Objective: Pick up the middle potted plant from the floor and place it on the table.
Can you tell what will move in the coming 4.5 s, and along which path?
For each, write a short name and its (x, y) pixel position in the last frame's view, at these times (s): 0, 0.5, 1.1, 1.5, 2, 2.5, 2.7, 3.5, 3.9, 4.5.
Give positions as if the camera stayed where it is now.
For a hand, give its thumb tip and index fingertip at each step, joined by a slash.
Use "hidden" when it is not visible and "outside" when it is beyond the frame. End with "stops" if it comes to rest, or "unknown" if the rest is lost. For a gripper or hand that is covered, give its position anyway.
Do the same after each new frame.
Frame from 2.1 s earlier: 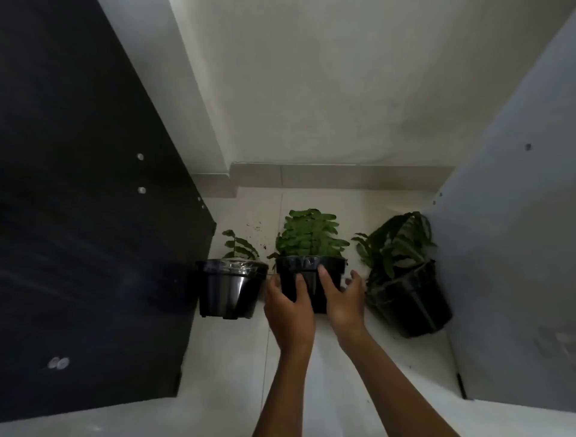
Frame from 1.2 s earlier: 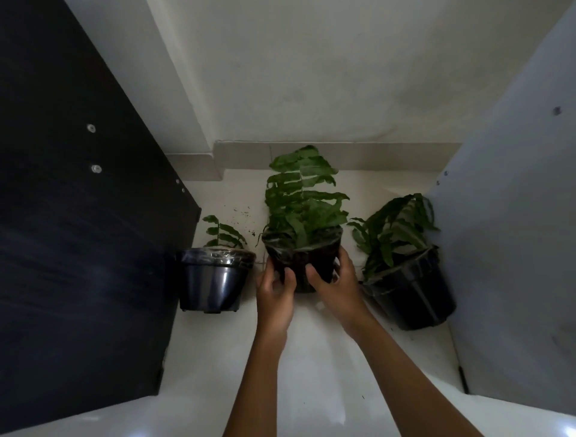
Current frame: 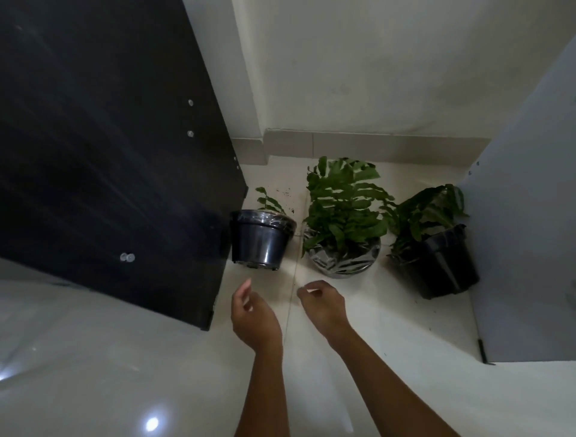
long fern in black pot with black-taped cardboard cover: (434, 253) (434, 253) (434, 253) (434, 253) (434, 253) (434, 253) (434, 253) (432, 243) (422, 243) (437, 238)
left hand: (251, 293)/(249, 281) (238, 238)/(232, 242) (235, 247)/(232, 237) (250, 270)/(248, 248) (284, 286)/(273, 283) (363, 309)/(364, 304) (394, 301)/(395, 292) (409, 240)/(413, 255) (408, 232)/(399, 237) (424, 257)/(406, 235)
right hand: (300, 289)/(304, 288) (265, 240)/(281, 246) (260, 251)/(278, 225) (271, 270)/(281, 246) (291, 288)/(288, 277) (372, 310)/(362, 308) (420, 290)/(425, 281) (424, 256)/(471, 243) (446, 241)/(453, 237) (456, 271)/(459, 260)

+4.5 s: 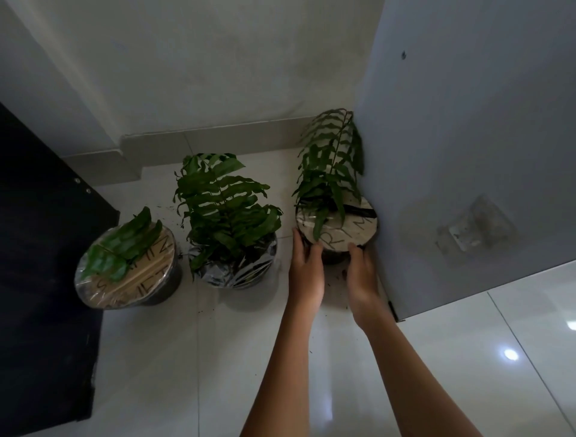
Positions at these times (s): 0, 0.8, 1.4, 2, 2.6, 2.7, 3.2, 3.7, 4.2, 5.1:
bushy fern in black pot with plastic cover: (233, 245) (233, 245) (235, 244) (226, 218) hidden hidden hidden hidden hidden hidden
left hand: (318, 241)/(299, 221) (210, 315)/(217, 298) (196, 270)/(202, 260) (179, 245)/(192, 245) unknown
right hand: (351, 244)/(352, 232) (276, 273)/(274, 264) (277, 240)/(273, 228) (280, 203)/(268, 198) unknown

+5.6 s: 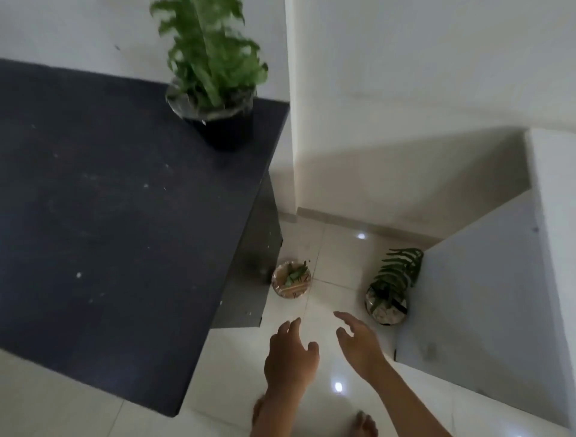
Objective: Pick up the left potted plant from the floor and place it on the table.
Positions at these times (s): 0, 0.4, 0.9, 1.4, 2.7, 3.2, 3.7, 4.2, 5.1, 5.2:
small fern in black pot with brown cardboard cover: (292, 279) (292, 279) (292, 279) (291, 286) (424, 256) (261, 226) (38, 139) (72, 73) (123, 69) (123, 69)
left hand: (313, 337)/(300, 314) (285, 321)/(282, 311) (280, 297)/(273, 290) (275, 289)/(274, 282) (341, 252)/(359, 245) (169, 230)/(206, 215) outside/(17, 140) (26, 82)/(44, 77) (81, 114)/(83, 107) (88, 144)/(89, 128)
right hand: (341, 331)/(333, 314) (319, 311)/(315, 300) (315, 285)/(317, 275) (308, 281)/(301, 278) (466, 270)/(440, 253) (374, 231)/(358, 198) (123, 151)/(129, 138) (118, 87)/(123, 74) (102, 105)/(122, 97) (100, 135)/(114, 124)

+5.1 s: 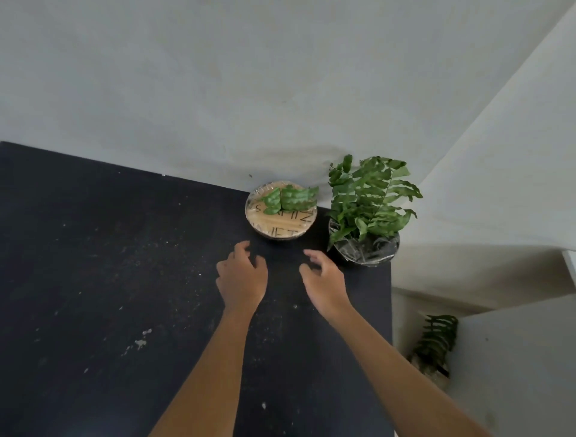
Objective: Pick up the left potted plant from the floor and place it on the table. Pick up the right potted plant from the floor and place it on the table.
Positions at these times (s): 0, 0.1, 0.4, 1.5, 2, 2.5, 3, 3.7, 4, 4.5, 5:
long fern in black pot with black-taped cardboard cover: (432, 359) (432, 359) (432, 359) (432, 359) (432, 359) (431, 367) (413, 353) (431, 351) (488, 371) outside (494, 369)
left hand: (258, 255)/(248, 243) (267, 282)/(257, 263) (326, 339)/(320, 312) (432, 404)/(431, 382) (412, 379)/(419, 371) (414, 362)/(412, 352) (400, 349)/(397, 340) (419, 345)/(411, 338) (474, 359)/(461, 353) outside/(556, 387) (458, 382)/(438, 353)
right hand: (303, 262)/(304, 248) (313, 293)/(310, 276) (397, 365)/(388, 343) (462, 414)/(458, 401) (438, 395)/(439, 389) (444, 387)/(447, 378) (431, 366)/(430, 358) (455, 356)/(447, 351) (520, 377)/(507, 371) outside (564, 390)/(548, 359)

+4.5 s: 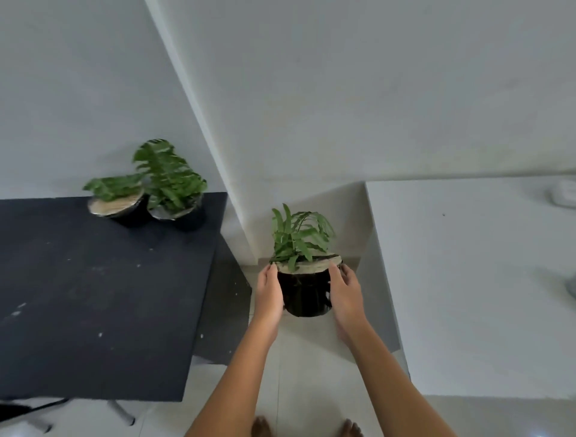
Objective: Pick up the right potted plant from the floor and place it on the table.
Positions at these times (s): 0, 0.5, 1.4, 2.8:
long fern in black pot with black-taped cardboard cover: (305, 273) (187, 248) (24, 239) (51, 222)
left hand: (275, 266)/(277, 264) (142, 256)/(149, 247) outside (39, 237)/(27, 246)
right hand: (330, 265)/(333, 261) (203, 244)/(210, 232) (22, 232)/(48, 218) (65, 211)/(80, 201)

